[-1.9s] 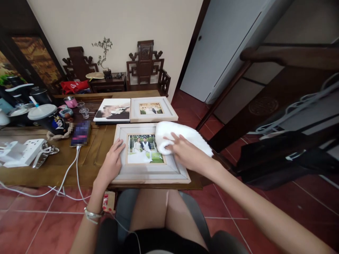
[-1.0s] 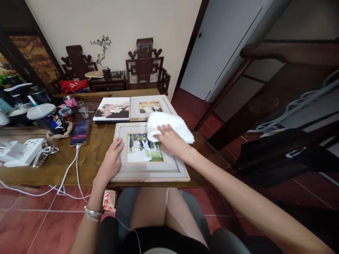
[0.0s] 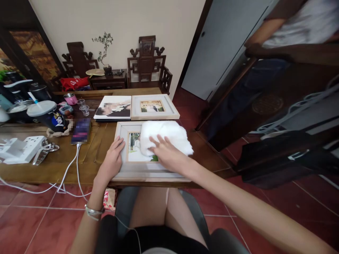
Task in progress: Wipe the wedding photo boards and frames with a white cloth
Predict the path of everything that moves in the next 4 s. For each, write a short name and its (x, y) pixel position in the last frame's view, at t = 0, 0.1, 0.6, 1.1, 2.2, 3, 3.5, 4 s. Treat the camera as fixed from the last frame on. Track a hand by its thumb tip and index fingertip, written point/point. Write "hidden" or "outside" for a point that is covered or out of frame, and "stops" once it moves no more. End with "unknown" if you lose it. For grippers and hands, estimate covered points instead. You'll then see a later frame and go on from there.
white cloth: (165, 138) (168, 153) (152, 123) hidden (161, 162) (159, 163) (193, 153) (141, 117)
left hand: (119, 151)/(127, 143) (119, 152)/(127, 143) (120, 152)/(127, 142) (122, 147)/(124, 136) (121, 145)/(124, 136) (126, 150)/(128, 142) (126, 151)/(130, 143) (123, 151)/(129, 143)
right hand: (162, 149)/(148, 144) (168, 170)/(150, 167) (153, 140)/(138, 135) unknown

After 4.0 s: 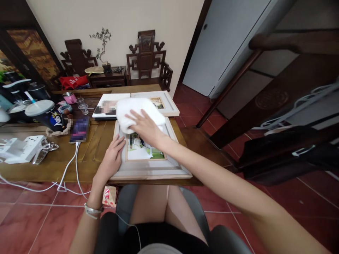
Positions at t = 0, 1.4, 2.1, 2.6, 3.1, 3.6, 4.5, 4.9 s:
white cloth: (140, 114) (177, 130) (165, 119) (166, 160) (155, 122) (154, 159) (161, 158) (151, 160)
left hand: (122, 149)/(128, 141) (119, 150)/(128, 141) (123, 147)/(126, 140) (122, 147)/(126, 139) (122, 148)/(126, 139) (122, 148)/(127, 139) (122, 146)/(124, 136) (119, 148)/(128, 140)
right hand: (143, 129)/(131, 129) (173, 143)/(161, 141) (167, 136)/(150, 130) (169, 182)/(148, 181) (155, 139)/(140, 135) (155, 179)/(140, 181) (163, 180)/(149, 184) (151, 185)/(137, 183)

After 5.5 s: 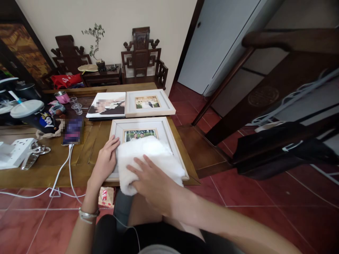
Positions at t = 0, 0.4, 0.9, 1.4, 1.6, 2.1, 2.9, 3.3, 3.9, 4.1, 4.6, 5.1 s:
white cloth: (149, 162) (199, 157) (136, 117) (172, 118) (182, 134) (174, 128) (145, 162) (171, 140) (165, 155) (158, 161) (147, 128) (145, 148)
right hand: (149, 195)/(137, 189) (196, 179)/(179, 178) (135, 130)/(127, 130) (168, 129)/(157, 130) (183, 148)/(168, 147) (173, 142)/(160, 139) (135, 190)/(127, 183) (189, 155)/(164, 154) (161, 168)/(153, 171) (157, 183)/(144, 183) (145, 143)/(133, 139) (153, 163)/(130, 164)

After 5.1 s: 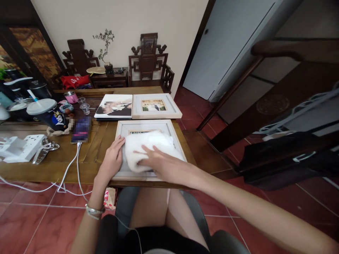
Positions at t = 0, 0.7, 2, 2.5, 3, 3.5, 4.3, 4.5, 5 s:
white cloth: (152, 150) (159, 157) (173, 123) (138, 132) (138, 156) (173, 163) (151, 123) (177, 122) (189, 142)
left hand: (122, 147)/(128, 140) (123, 145)/(125, 137) (124, 147)/(128, 138) (121, 147)/(116, 128) (106, 143)/(119, 132) (126, 149)/(127, 139) (119, 152)/(131, 144) (120, 151)/(131, 144) (126, 150)/(130, 141)
right hand: (159, 164)/(136, 164) (158, 178)/(145, 177) (167, 134)/(156, 129) (129, 147)/(121, 145) (132, 179)/(124, 174) (167, 187)/(153, 188) (154, 132)/(142, 136) (177, 132)/(163, 134) (189, 155)/(171, 156)

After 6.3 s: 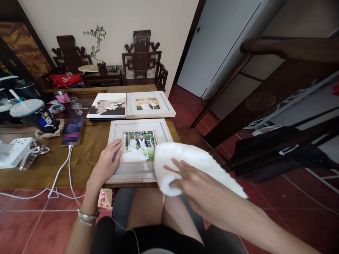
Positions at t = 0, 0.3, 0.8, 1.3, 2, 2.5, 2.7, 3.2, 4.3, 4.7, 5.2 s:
white cloth: (193, 169) (148, 165) (190, 153) (164, 127) (156, 124) (161, 161) (155, 158) (150, 134) (141, 155) (165, 163) (189, 164)
left hand: (122, 151)/(125, 142) (120, 151)/(125, 143) (122, 151)/(125, 144) (122, 151)/(125, 143) (121, 151)/(125, 143) (121, 151)/(125, 144) (122, 151)/(126, 144) (121, 151)/(125, 143) (115, 147)/(116, 134) (119, 150)/(122, 141) (118, 150)/(122, 142)
right hand: (190, 193)/(169, 192) (141, 194)/(131, 187) (186, 173)/(170, 168) (159, 139)/(148, 137) (157, 141)/(141, 136) (164, 182)/(146, 181) (158, 178)/(139, 175) (149, 148)/(135, 145) (135, 180)/(127, 175) (160, 187)/(149, 190) (190, 191)/(170, 192)

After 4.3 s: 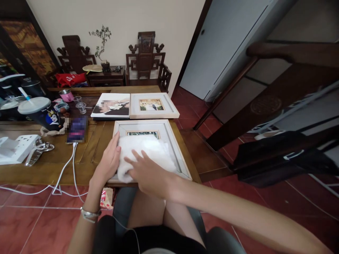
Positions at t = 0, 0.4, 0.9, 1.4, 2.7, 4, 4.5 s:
white cloth: (145, 155) (169, 163) (194, 165) (172, 123) (187, 145) (166, 132) (159, 146)
left hand: (120, 146)/(121, 133) (122, 149)/(126, 141) stops
right hand: (139, 179)/(130, 174) (164, 187)/(153, 190) (194, 192)/(174, 192) (169, 136)/(157, 131) (183, 160)/(169, 156) (162, 147)/(151, 145) (159, 163)/(142, 157)

